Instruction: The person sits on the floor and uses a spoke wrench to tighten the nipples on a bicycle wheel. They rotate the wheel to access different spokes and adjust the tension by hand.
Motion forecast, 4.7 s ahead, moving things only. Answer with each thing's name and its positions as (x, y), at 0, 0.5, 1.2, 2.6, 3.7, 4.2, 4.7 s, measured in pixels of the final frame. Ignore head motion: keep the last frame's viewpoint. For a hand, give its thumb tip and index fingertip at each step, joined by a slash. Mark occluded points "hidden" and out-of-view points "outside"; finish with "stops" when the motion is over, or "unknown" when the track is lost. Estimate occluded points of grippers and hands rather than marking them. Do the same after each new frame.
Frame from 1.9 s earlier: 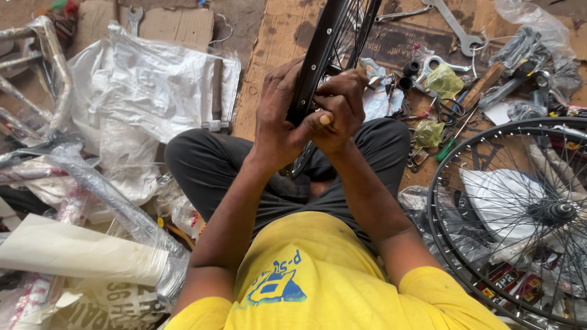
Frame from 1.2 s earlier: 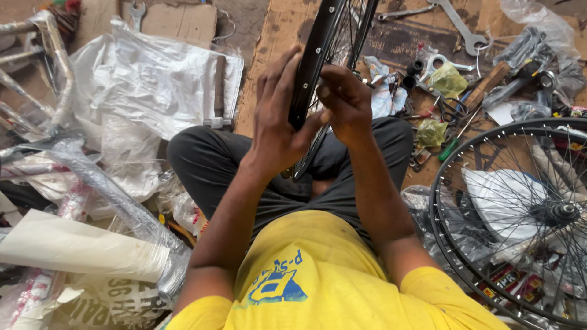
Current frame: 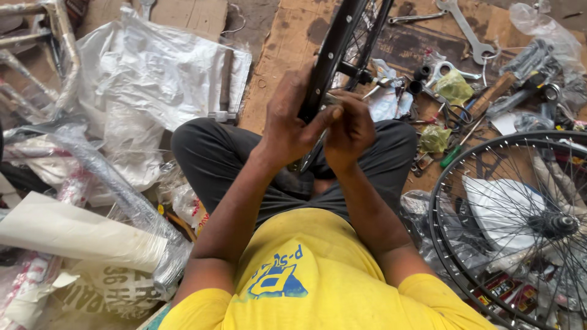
black spoked bicycle wheel: (341, 66) (338, 73) (333, 70) (326, 71) (347, 74) (340, 71) (333, 71)
left hand: (338, 109)/(314, 59) (344, 116)/(319, 58) (339, 112)/(309, 57) (329, 104)/(301, 58) (344, 116)/(322, 63) (339, 111)/(310, 58) (337, 106)/(307, 54)
right hand: (338, 109)/(340, 100) (333, 101)/(322, 92) (307, 97)/(321, 82) (320, 106)/(314, 80) (333, 112)/(326, 93) (332, 100)/(331, 86) (315, 110)/(321, 99)

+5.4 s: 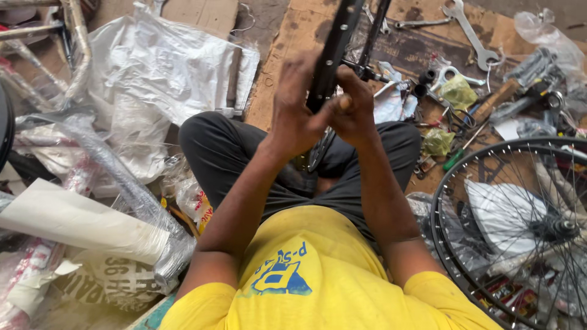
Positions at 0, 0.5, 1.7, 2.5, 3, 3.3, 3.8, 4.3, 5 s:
black spoked bicycle wheel: (343, 64) (350, 64) (352, 62) (349, 59) (352, 63) (355, 66) (355, 65) (356, 65) (367, 65)
small metal spoke wrench: hidden hidden hidden (353, 68) (351, 75) (350, 80) (348, 87) (348, 83) (376, 85)
left hand: (341, 95)/(327, 53) (351, 105)/(327, 52) (353, 99)/(331, 46) (360, 104)/(335, 42) (360, 98)/(338, 39) (356, 101)/(334, 45) (354, 93)/(335, 43) (357, 98)/(335, 42) (365, 108)/(349, 53)
right hand: (320, 101)/(327, 79) (342, 81)/(336, 67) (327, 89)/(336, 67) (352, 78)/(357, 60) (351, 89)/(349, 76) (333, 106)/(344, 94) (339, 90)/(339, 79) (352, 89)/(351, 76) (339, 86)/(352, 85)

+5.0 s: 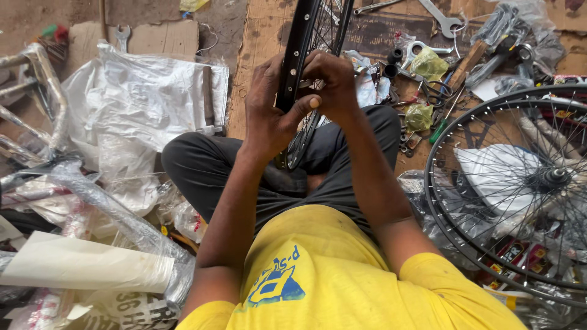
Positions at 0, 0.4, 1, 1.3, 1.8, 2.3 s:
black spoked bicycle wheel: (312, 60) (315, 64) (322, 60) (321, 57) (440, 84) (536, 178)
small metal spoke wrench: (336, 77) (348, 76) (331, 70) (316, 64) (434, 49) (509, 112)
left hand: (319, 102)/(290, 53) (329, 105)/(304, 55) (339, 99)/(316, 51) (328, 89)/(304, 45) (400, 94)/(377, 27) (459, 115)/(464, 79)
right hand: (292, 86)/(306, 82) (350, 77)/(347, 76) (334, 89)/(328, 73) (321, 72)/(319, 64) (433, 67)/(451, 49) (506, 122)/(519, 121)

